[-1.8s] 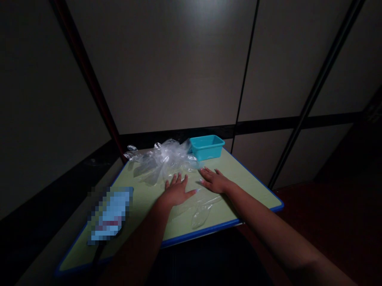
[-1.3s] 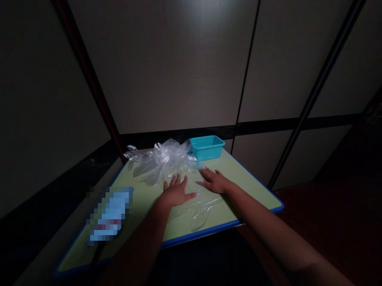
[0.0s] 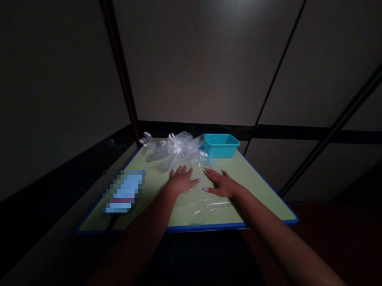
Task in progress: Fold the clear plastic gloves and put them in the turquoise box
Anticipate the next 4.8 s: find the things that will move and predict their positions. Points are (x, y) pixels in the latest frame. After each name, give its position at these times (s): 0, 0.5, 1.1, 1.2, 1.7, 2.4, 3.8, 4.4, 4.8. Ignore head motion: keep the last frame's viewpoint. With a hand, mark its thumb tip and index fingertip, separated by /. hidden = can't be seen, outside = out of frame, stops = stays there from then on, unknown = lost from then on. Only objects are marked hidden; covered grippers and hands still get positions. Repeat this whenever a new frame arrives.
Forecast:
flattened clear plastic glove: (199, 196) (200, 197) (203, 192) (202, 192) (205, 192) (209, 191) (213, 192) (203, 193) (203, 192)
left hand: (201, 179)/(192, 168) (208, 187)/(202, 169) (206, 196)/(201, 172) (206, 194)/(200, 172) (206, 192)/(200, 172) (201, 209)/(203, 192) (209, 180)/(205, 171) (198, 178)/(192, 168) (202, 177)/(201, 172)
right hand: (205, 191)/(204, 171) (205, 189)/(204, 171) (213, 174)/(211, 164) (211, 177)/(210, 167) (211, 177)/(210, 167) (211, 175)/(210, 167) (210, 180)/(208, 167) (211, 191)/(208, 172) (213, 180)/(212, 171)

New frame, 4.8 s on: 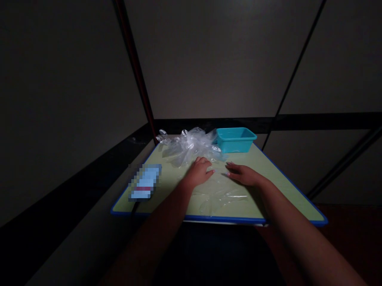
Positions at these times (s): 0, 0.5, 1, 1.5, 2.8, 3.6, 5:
flattened clear plastic glove: (215, 187) (215, 187) (215, 187) (215, 187) (215, 187) (215, 187) (208, 181)
left hand: (214, 171)/(213, 167) (212, 173)/(210, 169) (185, 148)/(197, 154) (180, 148)/(185, 160) (175, 148)/(184, 161) (217, 173)/(208, 161) (212, 222)/(214, 196)
right hand: (225, 174)/(225, 166) (226, 173)/(226, 166) (227, 172)/(227, 165) (227, 170)/(226, 161) (246, 160)/(255, 139) (230, 165)/(229, 161) (224, 186)/(222, 163)

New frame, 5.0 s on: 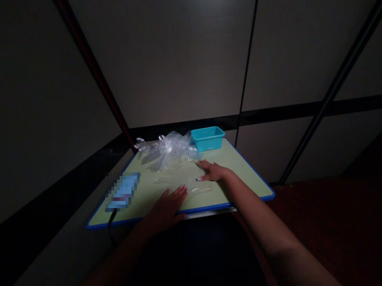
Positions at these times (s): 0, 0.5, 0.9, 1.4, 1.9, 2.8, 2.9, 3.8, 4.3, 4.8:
flattened clear plastic glove: (180, 180) (182, 182) (183, 182) (186, 183) (186, 182) (186, 185) (187, 185) (186, 186) (187, 186) (188, 183)
left hand: (187, 216)/(189, 192) (179, 209)/(187, 197) (180, 190)/(186, 189) (177, 164)/(179, 165) (175, 167)/(176, 164) (189, 177)/(188, 167) (185, 175)/(184, 166) (191, 177)/(191, 165) (190, 176)/(188, 167) (184, 175)/(179, 164)
right hand: (199, 181)/(197, 162) (198, 180)/(198, 162) (199, 176)/(198, 163) (200, 171)/(199, 163) (204, 165)/(207, 162) (192, 175)/(190, 165) (192, 175)/(190, 165) (191, 176)/(191, 163) (190, 177)/(191, 164) (199, 167)/(197, 160)

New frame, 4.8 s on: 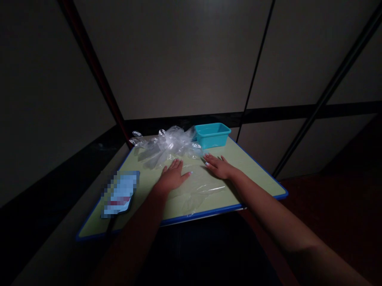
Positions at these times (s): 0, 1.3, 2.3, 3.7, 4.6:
left hand: (190, 173)/(183, 162) (181, 165)/(176, 161) (177, 165)/(169, 161) (175, 161)/(171, 162) (180, 169)/(178, 170)
right hand: (206, 165)/(202, 157) (207, 165)/(204, 163) (206, 173)/(203, 163) unknown

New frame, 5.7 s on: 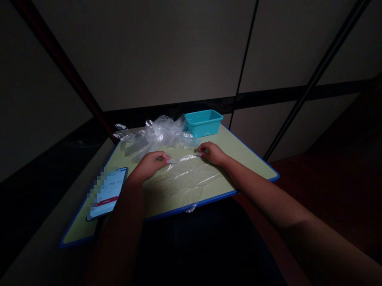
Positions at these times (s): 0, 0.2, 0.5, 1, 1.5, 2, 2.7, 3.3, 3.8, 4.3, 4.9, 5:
left hand: (171, 162)/(170, 163) (171, 163)/(169, 164) (172, 168)/(170, 168) (171, 157)/(172, 164) (180, 170)/(183, 161) (182, 175)/(182, 158) (180, 170)/(178, 158) (181, 169)/(183, 159) (183, 171)/(185, 162) (184, 173)/(184, 162) stops
right hand: (200, 155)/(198, 152) (201, 154)/(200, 155) (202, 155)/(200, 156) (202, 155)/(199, 156) (201, 155)/(199, 156) (203, 155)/(201, 155) (206, 157)/(201, 159) (207, 150)/(203, 148) (201, 151)/(197, 148) (190, 168)/(183, 159) (206, 160)/(199, 148) (205, 163)/(198, 149)

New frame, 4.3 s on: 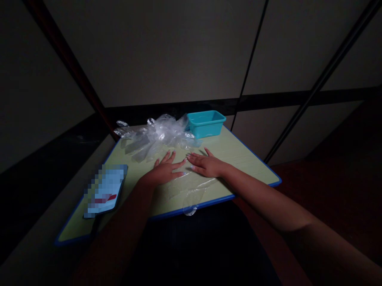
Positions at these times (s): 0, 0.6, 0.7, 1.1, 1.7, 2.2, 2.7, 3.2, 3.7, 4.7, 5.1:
left hand: (184, 173)/(185, 162) (182, 175)/(182, 161) (181, 174)/(182, 161) (181, 175)/(182, 161) (182, 175)/(182, 160) (182, 174)/(180, 159) (181, 174)/(179, 159) (181, 173)/(180, 159) (180, 174)/(180, 161) (181, 174)/(181, 161) (180, 167)/(179, 157)
right hand: (191, 169)/(184, 159) (207, 161)/(200, 149) (206, 164)/(200, 150) (206, 163)/(200, 150) (194, 172)/(186, 159) (196, 167)/(192, 155) (205, 159)/(201, 148) (201, 161)/(199, 146) (204, 158)/(203, 145) stops

